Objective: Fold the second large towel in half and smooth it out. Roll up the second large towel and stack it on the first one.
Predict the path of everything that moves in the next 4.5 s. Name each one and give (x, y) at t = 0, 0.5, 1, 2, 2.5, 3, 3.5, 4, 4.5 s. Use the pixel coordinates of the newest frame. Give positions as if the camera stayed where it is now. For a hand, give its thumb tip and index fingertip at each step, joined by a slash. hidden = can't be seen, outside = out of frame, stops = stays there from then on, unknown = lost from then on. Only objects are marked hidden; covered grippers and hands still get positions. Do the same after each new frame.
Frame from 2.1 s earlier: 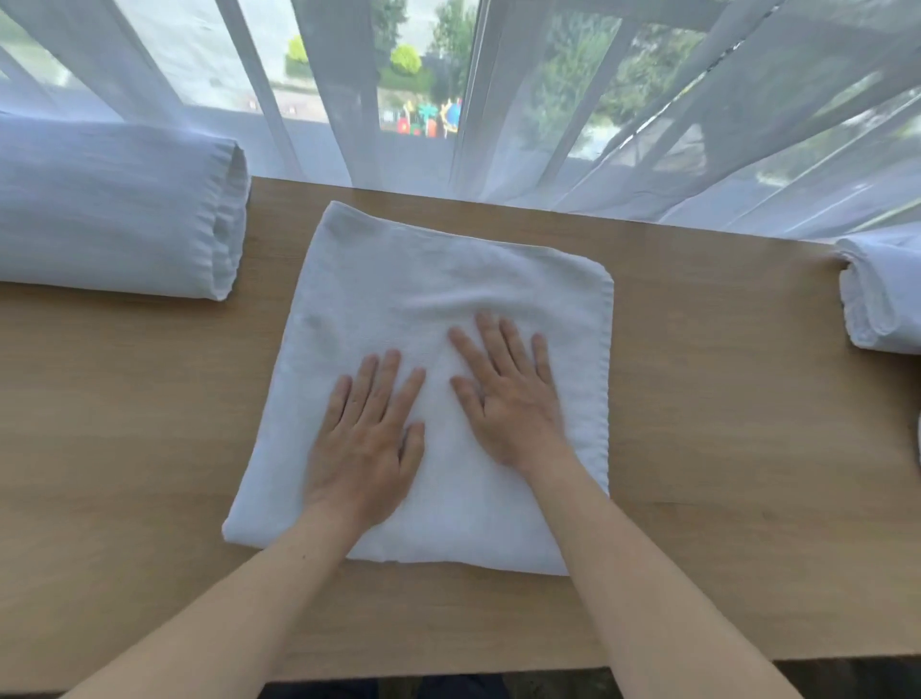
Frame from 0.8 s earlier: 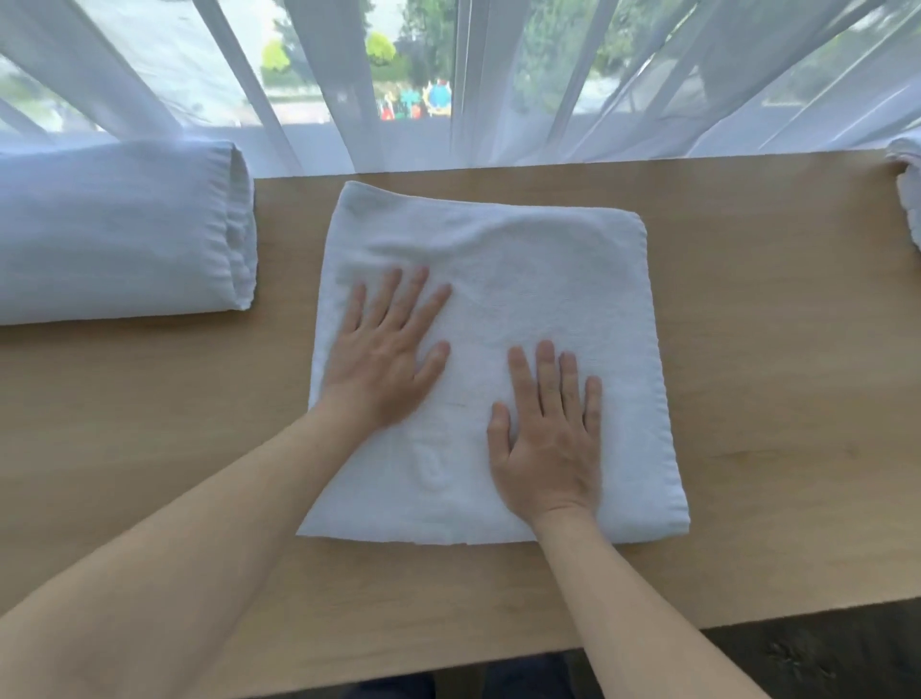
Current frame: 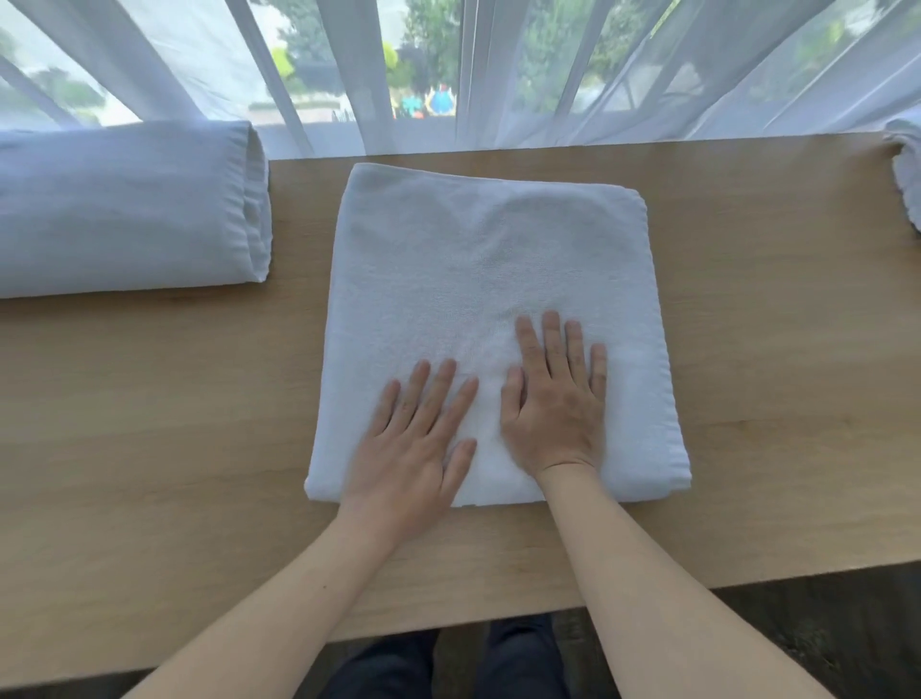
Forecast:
white towel with embossed letters: (494, 339) (479, 385) (474, 403) (505, 227) (518, 214) (531, 188) (533, 210) (531, 231) (490, 233)
left hand: (467, 435)/(463, 377) (408, 501)/(392, 422) (335, 482)/(343, 445) (345, 128)/(337, 196) (348, 150)/(348, 187) (502, 202)/(494, 153) (443, 199)/(408, 159) (400, 189)/(333, 258) (346, 185)/(359, 234)
right hand: (517, 370)/(530, 320) (632, 425)/(642, 378) (545, 496)/(552, 421) (631, 216)/(641, 224) (577, 185)/(588, 209) (537, 171)/(535, 170) (581, 203)/(582, 170) (611, 193)/(652, 216) (613, 193)/(621, 235)

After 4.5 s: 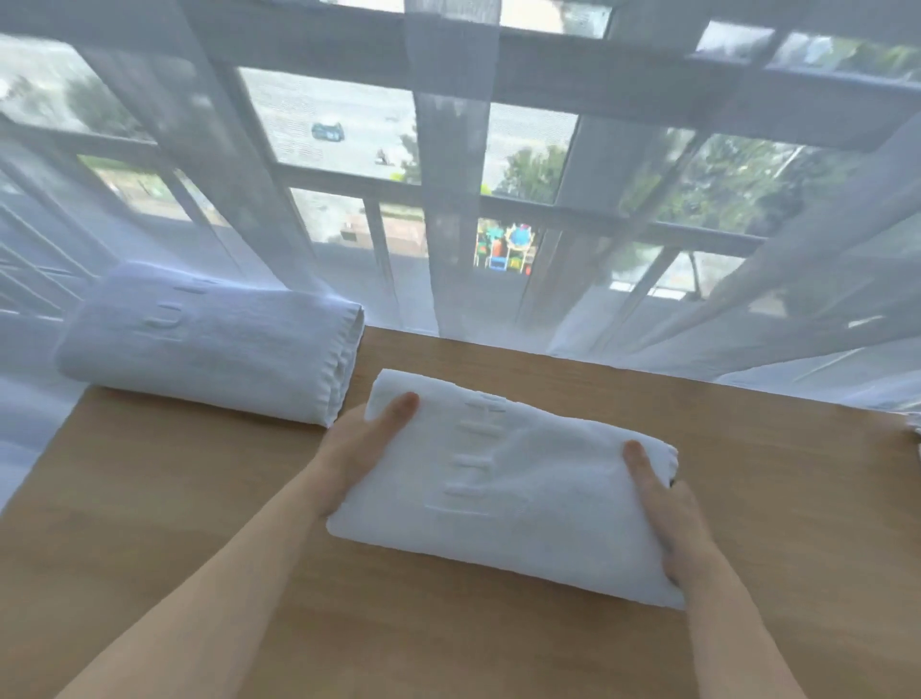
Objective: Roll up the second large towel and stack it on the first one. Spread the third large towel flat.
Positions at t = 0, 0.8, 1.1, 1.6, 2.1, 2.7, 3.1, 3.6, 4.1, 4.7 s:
white towel with embossed letters: (511, 483) (102, 284) (124, 296) (129, 296) (67, 272) (95, 291) outside (425, 528) stops
left hand: (415, 395)/(414, 419) (44, 202)/(74, 268) (93, 226)/(104, 283) (102, 232)/(119, 294) (173, 276)/(196, 243) (160, 275)/(180, 239) (210, 368)/(236, 317) (545, 682)/(544, 572) outside outside
right hand: (629, 438)/(639, 462) (299, 244)/(352, 290) (303, 260)/(354, 304) (308, 261)/(360, 302) (180, 280)/(207, 251) (236, 290)/(279, 262) (234, 353)/(277, 312) outside/(648, 642) outside outside

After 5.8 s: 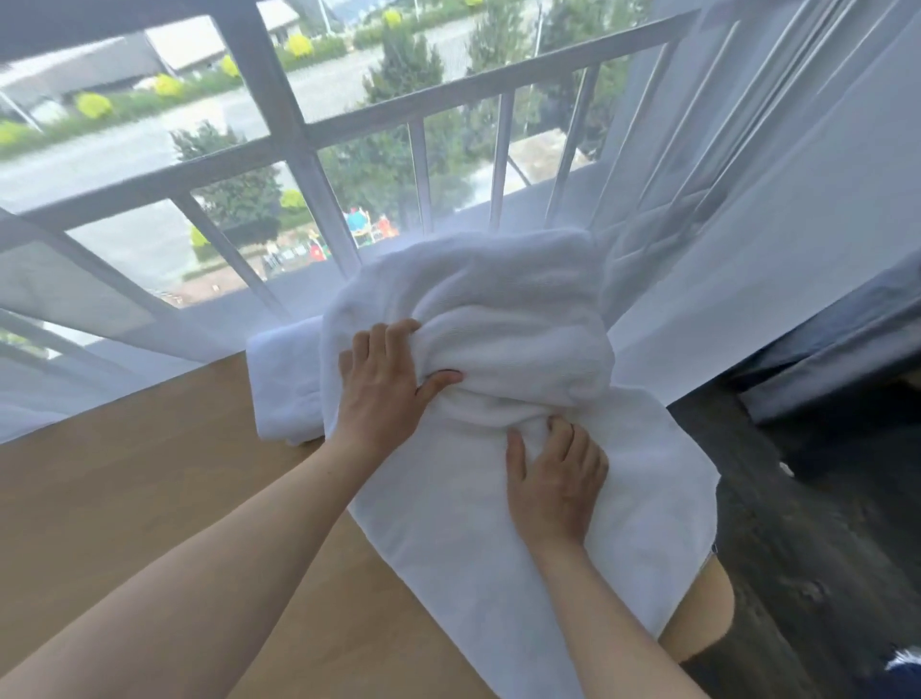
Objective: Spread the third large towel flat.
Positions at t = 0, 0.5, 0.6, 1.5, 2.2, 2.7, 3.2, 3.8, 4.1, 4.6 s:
large white towel: (504, 432) (493, 444) (489, 445) outside outside outside outside outside outside outside
left hand: (458, 367)/(410, 327) (455, 351)/(413, 328) (451, 345)/(408, 319) outside outside outside outside outside outside outside
right hand: (520, 433)/(552, 432) (551, 419)/(556, 441) (568, 417)/(565, 437) outside outside outside outside outside outside outside

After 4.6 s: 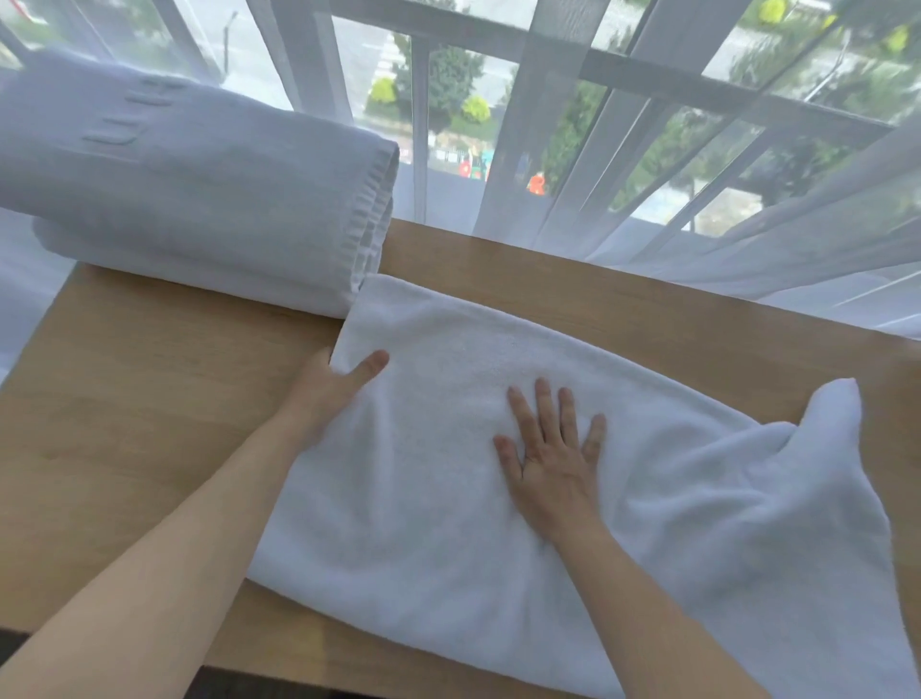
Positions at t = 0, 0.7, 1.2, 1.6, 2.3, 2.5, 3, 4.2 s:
large white towel: (590, 504) (616, 500) (656, 486) (670, 485) (664, 472) (699, 482) stops
left hand: (389, 351)/(381, 361) (388, 432)/(377, 430) (429, 420)/(415, 430) (478, 435)/(450, 398) (846, 494)/(823, 431) (877, 511)/(843, 442) (842, 521)/(841, 465) (860, 507)/(847, 450)
right hand: (505, 435)/(518, 387) (544, 447)/(572, 400) (559, 455)/(592, 416) (600, 479)/(607, 428) (911, 543)/outside outside outside outside

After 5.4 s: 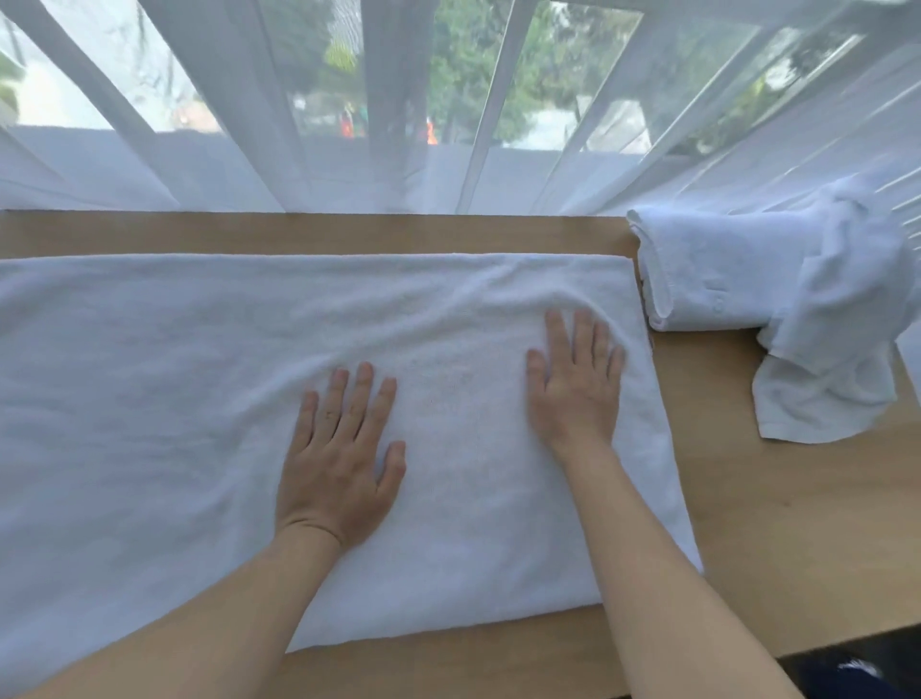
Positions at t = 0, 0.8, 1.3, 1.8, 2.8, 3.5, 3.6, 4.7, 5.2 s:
large white towel: (288, 454) (309, 442) (303, 438) (298, 444) (312, 452) (315, 449) (317, 452) (291, 459) (304, 455)
left hand: (390, 442)/(379, 380) (392, 441)/(381, 376) (393, 440)/(380, 375) (392, 441)/(381, 377) (146, 436)/(146, 368) (92, 483)/(91, 418) (3, 442)/outside (84, 555)/(53, 479) (195, 550)/(179, 472)
right hand: (537, 352)/(561, 309) (573, 365)/(605, 331) (593, 453)/(634, 421) (563, 492)/(607, 450) (245, 511)/(280, 444) (252, 509)/(280, 439) (252, 510)/(281, 440) (248, 509)/(278, 437) (259, 510)/(280, 446)

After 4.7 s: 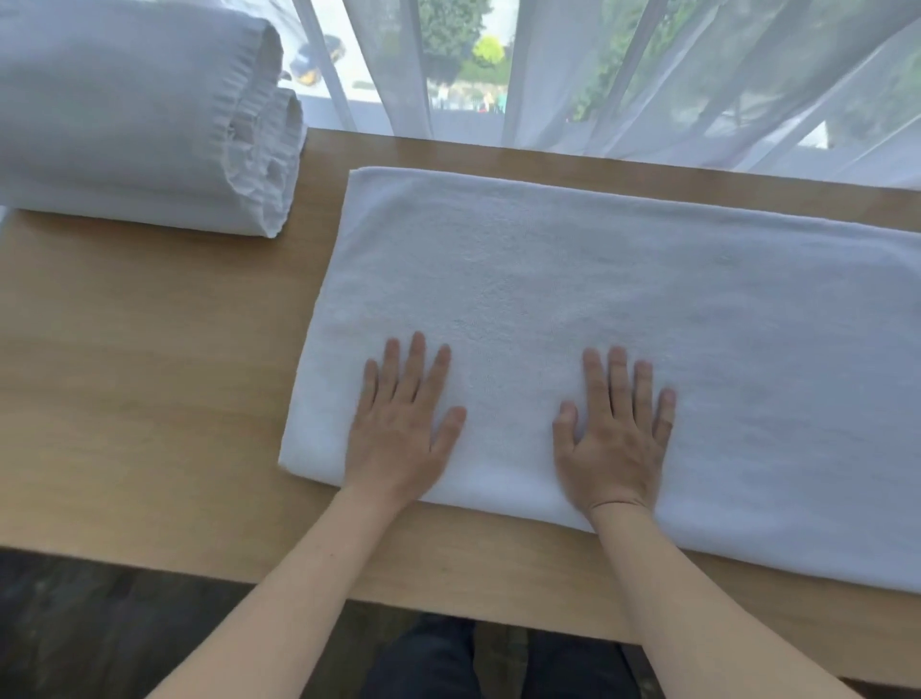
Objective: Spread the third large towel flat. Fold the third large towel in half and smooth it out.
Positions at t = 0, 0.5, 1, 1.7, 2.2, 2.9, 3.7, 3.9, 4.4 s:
large white towel: (633, 368) (636, 369) (606, 367) (757, 370) (749, 355) (598, 370) (456, 343) (458, 337) (466, 339)
left hand: (457, 408)/(437, 345) (538, 426)/(522, 362) (786, 458)/(778, 389) outside outside (599, 170)/(547, 202) (366, 214)/(349, 208) (351, 311)/(333, 299) (319, 426)/(301, 433)
right hand: (571, 406)/(600, 352) (585, 408)/(603, 359) (873, 468)/(906, 426) outside (906, 407)/(904, 379) (517, 416)/(595, 419) (279, 344)/(313, 385) (331, 357)/(325, 376) (478, 398)/(488, 359)

